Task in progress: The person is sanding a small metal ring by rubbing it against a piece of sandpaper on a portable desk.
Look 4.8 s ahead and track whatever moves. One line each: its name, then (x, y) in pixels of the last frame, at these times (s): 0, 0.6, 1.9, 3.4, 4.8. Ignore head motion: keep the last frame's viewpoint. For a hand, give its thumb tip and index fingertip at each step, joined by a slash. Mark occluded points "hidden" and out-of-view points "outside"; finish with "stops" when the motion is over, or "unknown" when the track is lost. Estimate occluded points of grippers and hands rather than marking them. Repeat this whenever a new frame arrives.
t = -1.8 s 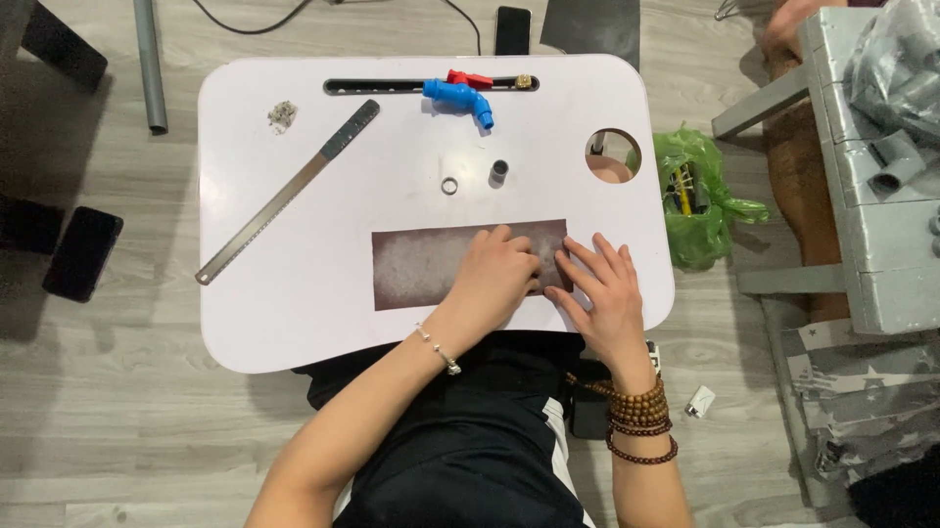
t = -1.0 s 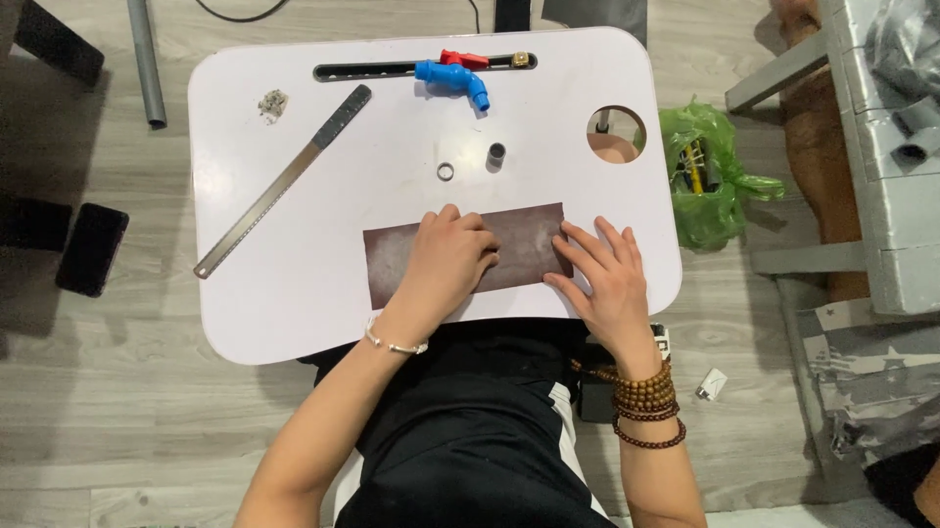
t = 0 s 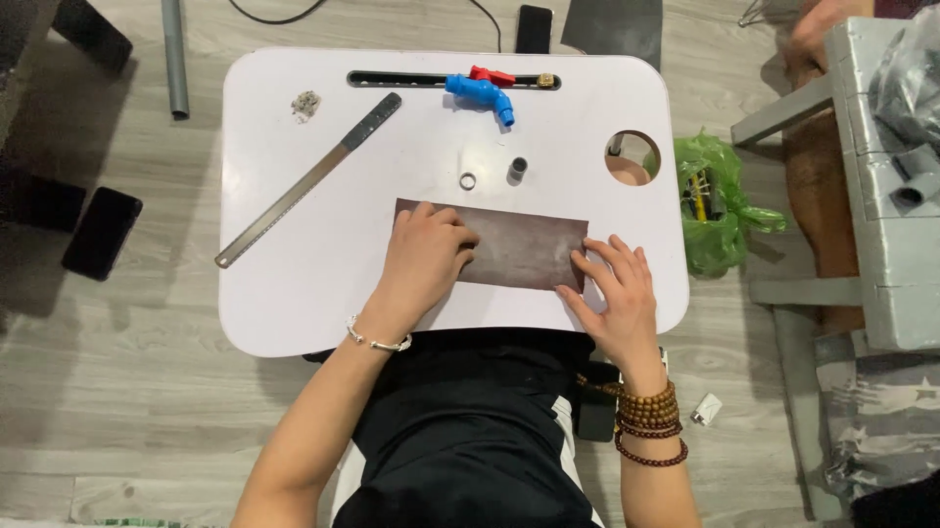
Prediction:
small gray metal ring: hidden (473, 249) (537, 268) (447, 296) (523, 273)
left hand: (470, 254)/(476, 245) (463, 265)/(457, 224) (421, 302)/(402, 231) stops
right hand: (554, 288)/(571, 253) (503, 276)/(506, 249) (528, 270)/(536, 262) (442, 293)/(452, 283) (513, 275)/(518, 265)

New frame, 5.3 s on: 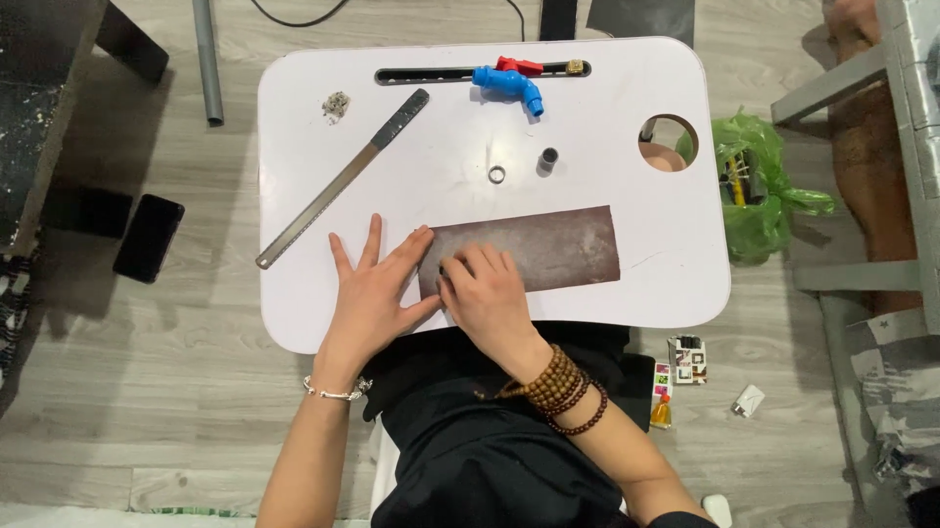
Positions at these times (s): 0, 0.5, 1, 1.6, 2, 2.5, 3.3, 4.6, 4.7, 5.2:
brown sandpaper sheet: (519, 252) (516, 257) (551, 302) (527, 250) stops
small gray metal ring: (446, 270) (532, 235) (500, 249) (456, 240) (520, 228) (496, 231) (448, 233) (584, 215) (544, 227) (557, 264)
right hand: (445, 276)/(445, 263) (521, 239)/(529, 229) (487, 250)/(495, 243) (459, 239)/(459, 230) (510, 232)/(514, 223) (489, 238)/(492, 227) (448, 235)/(454, 227) (573, 217)/(579, 206) (533, 234)/(538, 219) (550, 268)/(555, 257)

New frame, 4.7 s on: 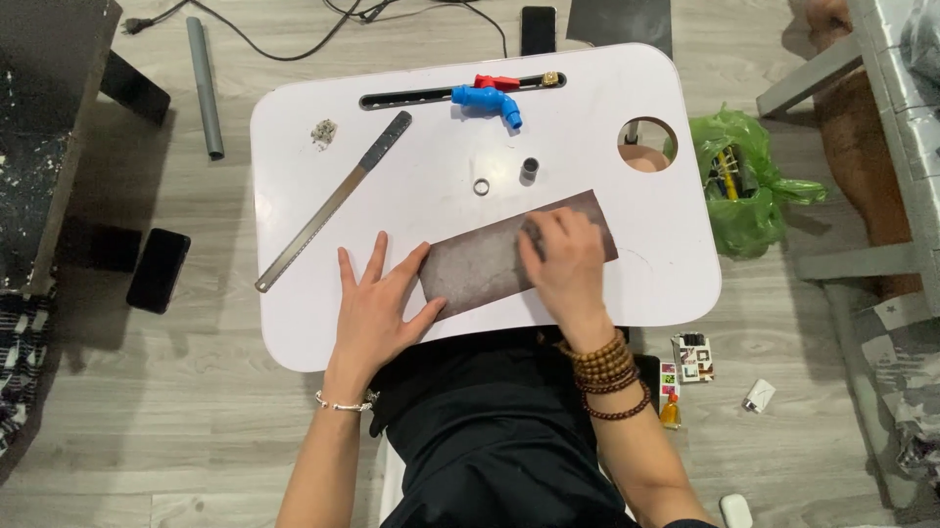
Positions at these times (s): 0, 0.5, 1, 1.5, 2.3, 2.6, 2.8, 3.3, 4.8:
small gray metal ring: (530, 230) (547, 265) (481, 302) (597, 268) (599, 265) (540, 279) (496, 291) (588, 263) (553, 267)
right hand: (521, 238)/(524, 223) (540, 269)/(544, 258) (480, 299)/(483, 288) (590, 271)/(595, 261) (586, 274)/(589, 265) (533, 284)/(538, 275) (492, 294)/(495, 284) (576, 265)/(580, 257) (549, 272)/(552, 263)

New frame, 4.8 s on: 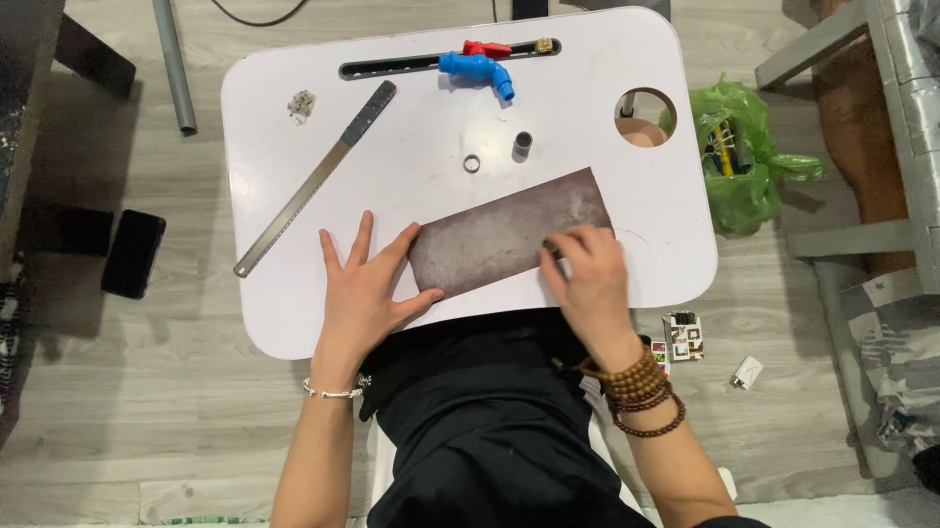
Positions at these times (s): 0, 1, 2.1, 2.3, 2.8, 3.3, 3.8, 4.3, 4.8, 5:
small gray metal ring: (551, 246) (605, 233) (600, 248) (525, 274) (607, 246) (494, 273) (609, 237) (563, 240) (542, 245) (604, 228)
right hand: (546, 251)/(550, 241) (594, 237)/(598, 230) (592, 252)/(594, 243) (521, 276)/(525, 266) (599, 250)/(603, 242) (489, 275)/(490, 263) (600, 239)/(605, 231) (553, 246)/(557, 235) (536, 249)/(539, 238) (600, 232)/(604, 223)

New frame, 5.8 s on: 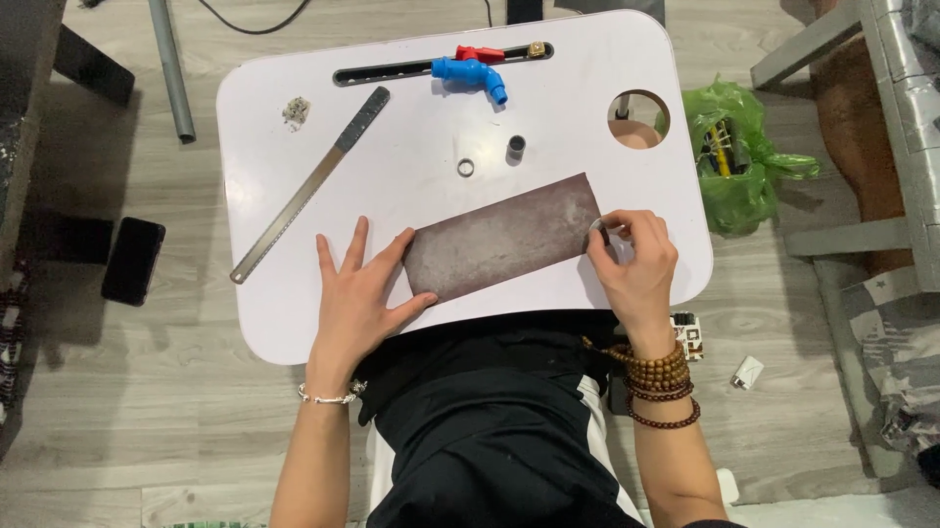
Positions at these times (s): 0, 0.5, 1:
small gray metal ring: (601, 226) (591, 237) (588, 244)
left hand: (441, 299)/(411, 230) (419, 290)/(412, 227) (531, 281)/(537, 223)
right hand: (595, 231)/(602, 222) (593, 237)/(593, 231) (589, 262)/(593, 233)

